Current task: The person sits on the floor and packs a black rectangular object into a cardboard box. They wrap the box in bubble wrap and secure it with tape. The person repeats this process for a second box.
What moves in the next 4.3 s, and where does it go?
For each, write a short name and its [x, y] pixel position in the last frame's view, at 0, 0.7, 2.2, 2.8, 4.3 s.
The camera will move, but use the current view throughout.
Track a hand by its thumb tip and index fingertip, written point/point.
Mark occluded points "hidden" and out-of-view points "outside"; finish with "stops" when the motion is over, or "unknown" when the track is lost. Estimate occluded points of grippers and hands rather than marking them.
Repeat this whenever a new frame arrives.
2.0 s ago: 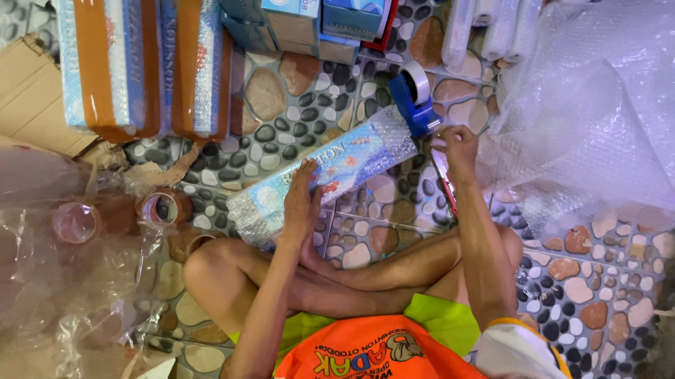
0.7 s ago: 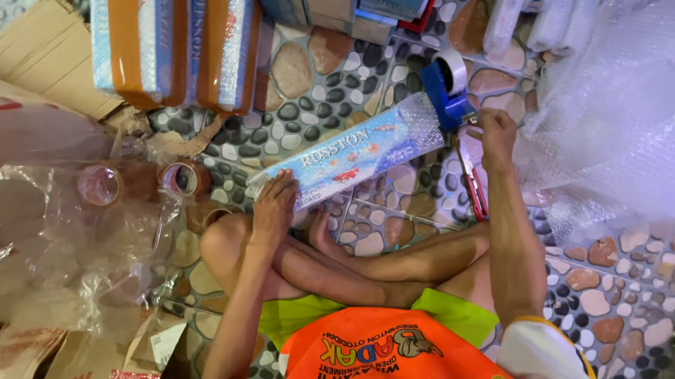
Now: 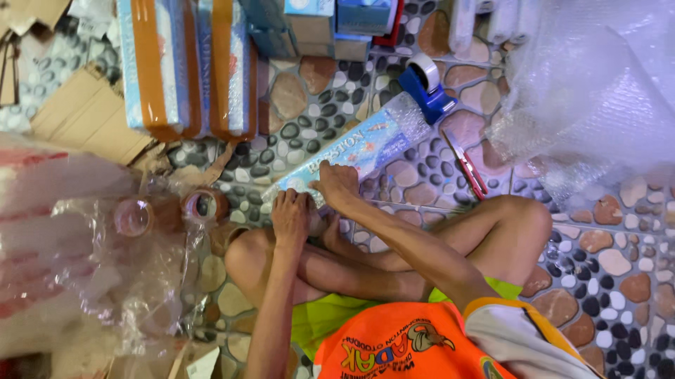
bubble-wrapped blue Rosston box: [348, 153] [370, 111] [374, 123] [374, 122] [309, 156]
left hand: [307, 198]/[306, 199] [377, 98]/[341, 107] [405, 145]/[383, 127] [386, 139]/[375, 130] [306, 131]/[292, 121]
right hand: [312, 184]/[325, 178] [398, 105]/[404, 120] [454, 78]/[459, 69] [455, 127]/[473, 127] [369, 144]/[368, 142]

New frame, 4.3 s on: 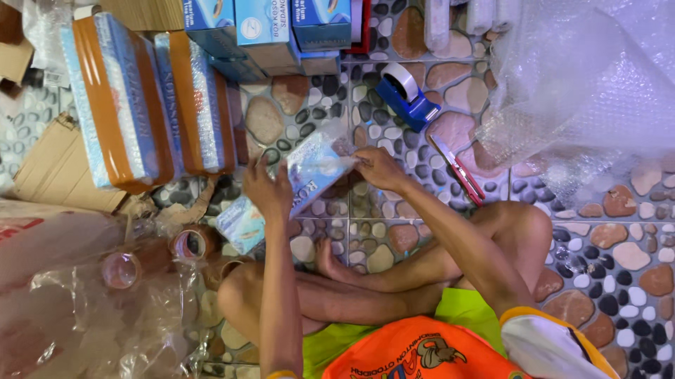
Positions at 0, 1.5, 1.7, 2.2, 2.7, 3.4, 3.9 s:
bubble-wrapped blue Rosston box: [290, 187] [345, 201] [335, 196] [341, 200] [350, 205] [365, 195] [359, 196]
left hand: [283, 162]/[266, 154] [369, 259]/[357, 224] [368, 248]/[353, 223] [364, 244]/[348, 230] [387, 235]/[365, 214] [409, 221]/[387, 200] [399, 233]/[370, 229]
right hand: [352, 165]/[351, 163] [355, 269]/[347, 209] [334, 215]/[333, 196] [336, 254]/[331, 210] [431, 97]/[438, 88] [429, 143]/[432, 147] [357, 201]/[397, 181]

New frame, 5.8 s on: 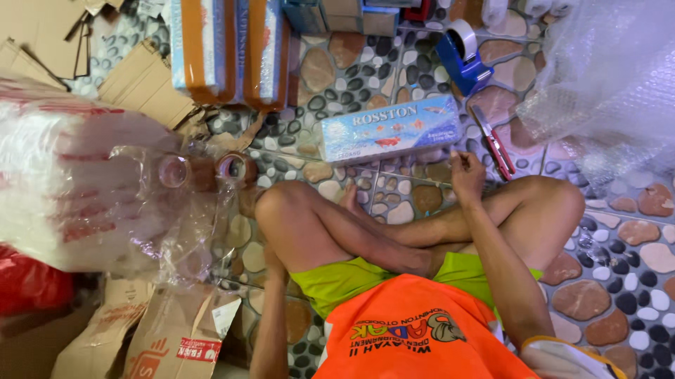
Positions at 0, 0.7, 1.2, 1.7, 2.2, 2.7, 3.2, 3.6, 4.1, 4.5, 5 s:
bubble-wrapped blue Rosston box: [390, 130] [390, 130] [390, 130] [390, 130] [390, 130] [390, 130] [390, 130] [395, 142] [396, 120] [382, 124] [373, 109]
brown packing tape roll: hidden [312, 189] [387, 209] [383, 208] [385, 206] [383, 205] [273, 159] [297, 167] [321, 150] [382, 151] [376, 121]
left hand: [282, 234]/[280, 233] [327, 219]/[319, 217] [394, 238]/[382, 239] [393, 237]/[384, 235] [388, 232]/[393, 226] [404, 225]/[393, 208] [294, 160]/[281, 157] [318, 148]/[320, 151] [319, 129]/[305, 107] [374, 135]/[373, 117] [347, 101]/[320, 77]
right hand: [455, 150]/[455, 152] [384, 204]/[380, 189] [408, 225]/[423, 196] [408, 218]/[428, 189] [420, 208]/[430, 193] [405, 204]/[406, 200] [484, 125]/[488, 131] [465, 155]/[469, 137] [433, 152]/[428, 159] [435, 128]/[438, 131] [370, 108]/[378, 118]

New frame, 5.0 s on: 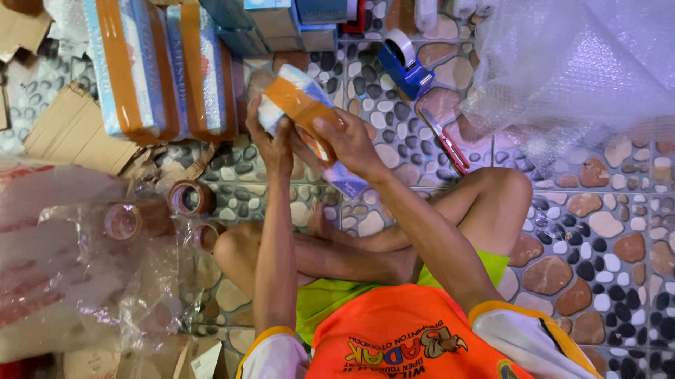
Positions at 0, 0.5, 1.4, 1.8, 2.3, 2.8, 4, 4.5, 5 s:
bubble-wrapped blue Rosston box: [311, 126] [301, 133] [401, 141] [321, 138] [308, 150] [323, 141] [286, 168] [337, 112] [343, 91]
brown packing tape roll: [319, 137] [379, 179] [466, 133] [363, 158] [380, 188] [412, 181] [381, 184] [353, 201] [330, 193]
red utility knife: [446, 143] [446, 143] [446, 143] [446, 143] [446, 143] [446, 143] [446, 143] [446, 143] [434, 132]
left hand: [288, 119]/[256, 97] [246, 104]/[243, 111] [386, 174]/[390, 117] [281, 117]/[274, 95] [247, 126]/[235, 120] [367, 189]/[393, 150] [218, 189]/[222, 134] [373, 109]/[361, 72] [331, 179]/[318, 182]
right hand: [310, 125]/[320, 133] [358, 175]/[378, 187] [455, 124]/[465, 136] [350, 163]/[357, 160] [363, 184]/[378, 187] [404, 183]/[405, 179] [359, 188]/[383, 185] [346, 185]/[352, 193] [432, 153]/[441, 138]

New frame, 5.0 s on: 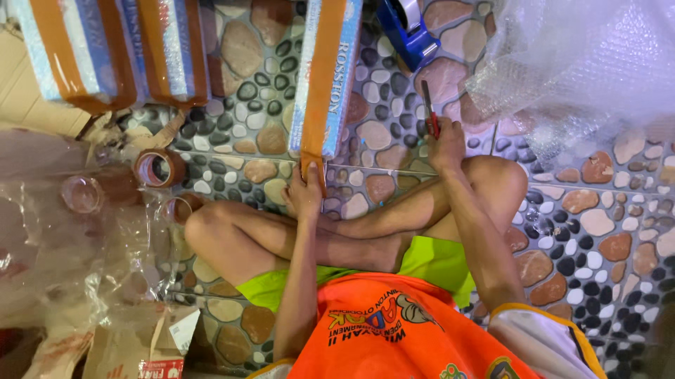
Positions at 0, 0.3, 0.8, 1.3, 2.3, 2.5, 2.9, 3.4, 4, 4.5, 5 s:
bubble-wrapped blue Rosston box: [327, 74] [327, 74] [327, 74] [327, 74] [268, 123] [135, 37] [99, 9] [108, 17] stops
brown packing tape roll: [312, 177] [320, 171] [331, 184] [268, 175] [272, 158] [279, 152] [272, 153] [261, 161] [204, 198] stops
red utility knife: [431, 116] [395, 144] [344, 161] [400, 168] stops
left hand: [313, 164]/[300, 163] [327, 140]/[312, 160] [330, 161]/[331, 161] [265, 165]/[257, 158] [293, 155]/[291, 143] [304, 154]/[297, 140] [294, 154]/[294, 144] [282, 162]/[278, 143] [268, 171]/[239, 156] [292, 165]/[283, 149] [304, 176]/[288, 158]
right hand: [426, 138]/[437, 123] [395, 153]/[396, 136] [359, 157]/[360, 156] [313, 162]/[315, 152] [309, 174]/[324, 131] [192, 110]/[206, 62] [152, 78]/[172, 53] [471, 107]/[509, 96] [484, 108]/[494, 113] [474, 111]/[494, 106] [476, 104]/[509, 98]

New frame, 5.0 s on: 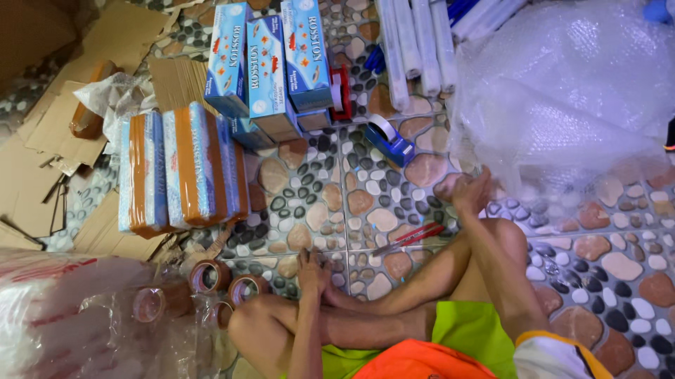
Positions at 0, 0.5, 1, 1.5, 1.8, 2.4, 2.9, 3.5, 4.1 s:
red utility knife: [413, 237] [413, 237] [413, 237] [413, 237] [413, 237] [413, 237] [413, 237] [413, 237] [413, 197]
blue Rosston cardboard box: [306, 53] [305, 46] [338, 130] [329, 248] [337, 252] [321, 254] [357, 225] [360, 231] [356, 236]
black rectangular plastic object: hidden hidden hidden hidden hidden hidden [357, 228] [365, 235] [357, 242]
left hand: [329, 262]/[314, 249] [343, 264]/[318, 245] [353, 242]/[314, 216] [340, 257]/[290, 237] [340, 253]/[304, 224] [334, 260]/[297, 228] [308, 226]/[289, 209] [329, 254]/[304, 229] [308, 240]/[302, 235]
right hand: [457, 178]/[480, 169] [292, 101]/[304, 72] [334, 163]/[362, 136] [335, 236]/[346, 237] [360, 224]/[355, 221] [348, 248]/[353, 260] [379, 226]/[378, 192] [403, 208]/[404, 224] [404, 215]/[405, 207]

